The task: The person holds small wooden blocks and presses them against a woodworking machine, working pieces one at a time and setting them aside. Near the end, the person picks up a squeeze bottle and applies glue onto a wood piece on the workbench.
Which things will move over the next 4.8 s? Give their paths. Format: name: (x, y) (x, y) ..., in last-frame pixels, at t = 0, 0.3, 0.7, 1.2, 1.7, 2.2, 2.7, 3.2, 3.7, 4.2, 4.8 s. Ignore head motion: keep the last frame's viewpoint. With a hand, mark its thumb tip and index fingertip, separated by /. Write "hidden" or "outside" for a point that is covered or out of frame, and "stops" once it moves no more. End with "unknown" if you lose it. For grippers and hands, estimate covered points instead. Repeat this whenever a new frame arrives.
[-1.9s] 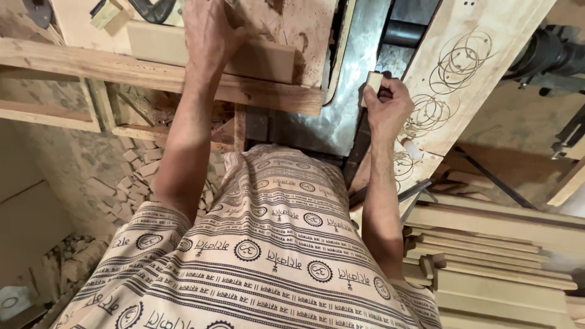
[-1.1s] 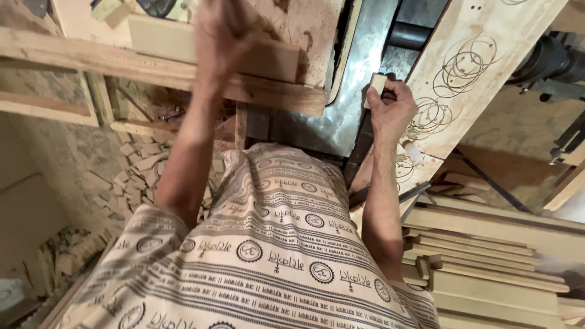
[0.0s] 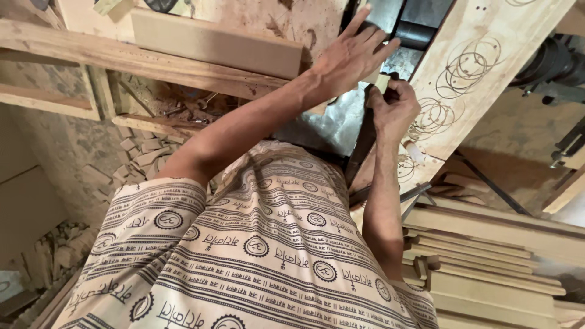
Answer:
flat square MDF piece: (371, 75) (366, 68) (368, 66) (368, 67) (363, 70) (363, 70) (363, 71) (362, 70) stops
left hand: (367, 52)/(397, 33) (396, 31)/(400, 30) (379, 55)/(384, 48) (378, 59)/(394, 52) (383, 53)/(380, 53) (383, 48)/(385, 56) (385, 49)/(381, 53) (382, 53)/(387, 56) (372, 61)/(390, 56) stops

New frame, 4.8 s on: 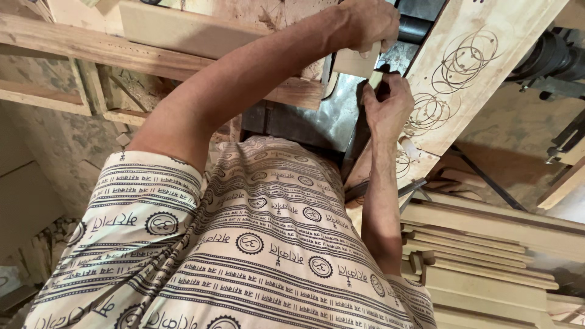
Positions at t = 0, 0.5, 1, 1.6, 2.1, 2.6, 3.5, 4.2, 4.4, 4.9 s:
small pale wooden block: (375, 80) (374, 86) (376, 83) (379, 80) (379, 80) (377, 80) (375, 82) (374, 86) (376, 83) (383, 89)
flat square MDF piece: (356, 60) (359, 60) (359, 60) (359, 60) (361, 62) (365, 69) (365, 69) (367, 66) stops
left hand: (367, 56)/(388, 48) (369, 54)/(389, 44) (370, 58)/(387, 49) (370, 53)/(386, 51) (374, 48)/(395, 37) (355, 52)/(384, 40) (354, 53)/(377, 45) (352, 53)/(379, 37) (349, 47)/(380, 35) (354, 46)/(383, 36)
right hand: (370, 87)/(383, 80) (384, 90)/(385, 79) (374, 88)/(385, 82) (372, 84)/(387, 78) (372, 84)/(387, 79) (371, 87)/(385, 82) (370, 86)/(384, 82) (401, 90)/(399, 75) (376, 92)/(393, 80) (384, 97)/(387, 87)

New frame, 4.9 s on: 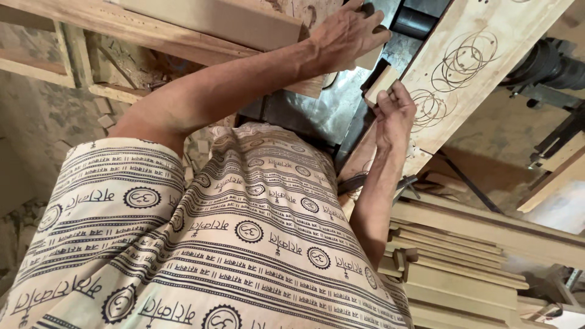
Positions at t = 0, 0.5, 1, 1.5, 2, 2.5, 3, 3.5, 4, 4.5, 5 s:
small pale wooden block: (381, 85) (375, 79) stops
left hand: (356, 39)/(385, 31) (358, 36)/(383, 31) (355, 43)/(378, 35) (357, 41)/(374, 35) (355, 51)/(378, 37) (355, 51)/(385, 35) (355, 47)/(386, 35) (353, 49)/(382, 35) (349, 60)/(381, 36) (356, 45)/(385, 33) (351, 57)/(383, 35)
right hand: (381, 93)/(385, 84) (376, 87)/(387, 69) (368, 82)/(384, 74) (374, 76)/(385, 71) (375, 76)/(383, 72) stops

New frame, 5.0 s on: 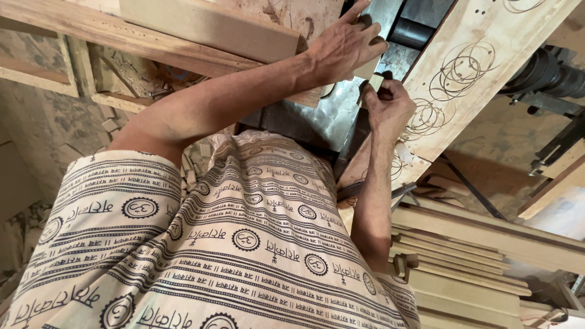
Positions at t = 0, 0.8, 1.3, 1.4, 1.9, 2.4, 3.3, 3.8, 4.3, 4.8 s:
left hand: (350, 64)/(382, 43) (351, 61)/(382, 43) (348, 67)/(382, 44) (349, 66)/(381, 44) (355, 55)/(379, 45) (357, 50)/(381, 43) (358, 49)/(379, 43) (358, 50)/(381, 43) (356, 51)/(381, 43) (359, 47)/(383, 44)

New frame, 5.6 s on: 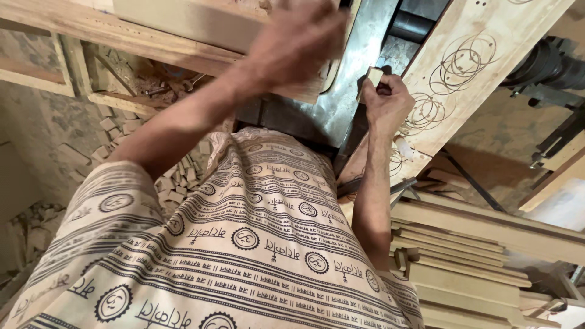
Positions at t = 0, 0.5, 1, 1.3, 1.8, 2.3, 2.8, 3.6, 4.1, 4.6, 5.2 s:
small white glue squeeze bottle: (403, 147) (403, 147) (403, 147) (403, 147) (403, 147) (382, 136) (356, 117) (358, 115) (360, 114) (359, 116) (417, 90)
left hand: (315, 43)/(336, 26) (350, 85)/(364, 62) (362, 95)/(377, 72) (361, 90)/(374, 72) (363, 96)/(373, 68) (365, 86)/(377, 61) (363, 88)/(375, 62) (365, 87)/(377, 62) (362, 89)/(375, 64) (364, 88)/(377, 62) (366, 97)/(378, 69)
right hand: (372, 81)/(378, 78) (371, 80)/(379, 79) (374, 83)/(381, 78) (374, 80)/(381, 79) (394, 161)/(414, 168) (372, 131)/(383, 127) (351, 117)/(357, 121) (353, 114)/(360, 120) (354, 115)/(361, 120) (355, 115)/(361, 121) (413, 88)/(421, 84)

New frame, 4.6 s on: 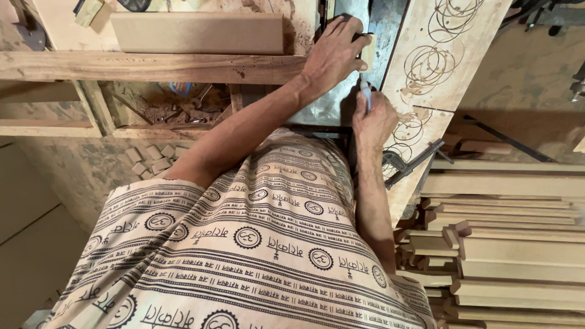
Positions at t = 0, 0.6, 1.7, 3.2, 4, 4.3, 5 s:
small pale wooden block: (368, 52) (372, 55) (375, 66) (377, 52) (393, 20) (390, 28) (382, 41)
small white glue squeeze bottle: (366, 93) (418, 48) (394, 36) (441, 62) outside outside outside
left hand: (364, 64)/(371, 35) (368, 72)/(373, 40) (367, 81)/(372, 56) (389, 72)/(395, 44) (387, 37)/(388, 18) (387, 36)/(387, 12) (384, 55)/(382, 31)
right hand: (361, 93)/(369, 98) (414, 48)/(421, 41) (397, 34)/(398, 29) (415, 59)/(437, 39) outside outside outside

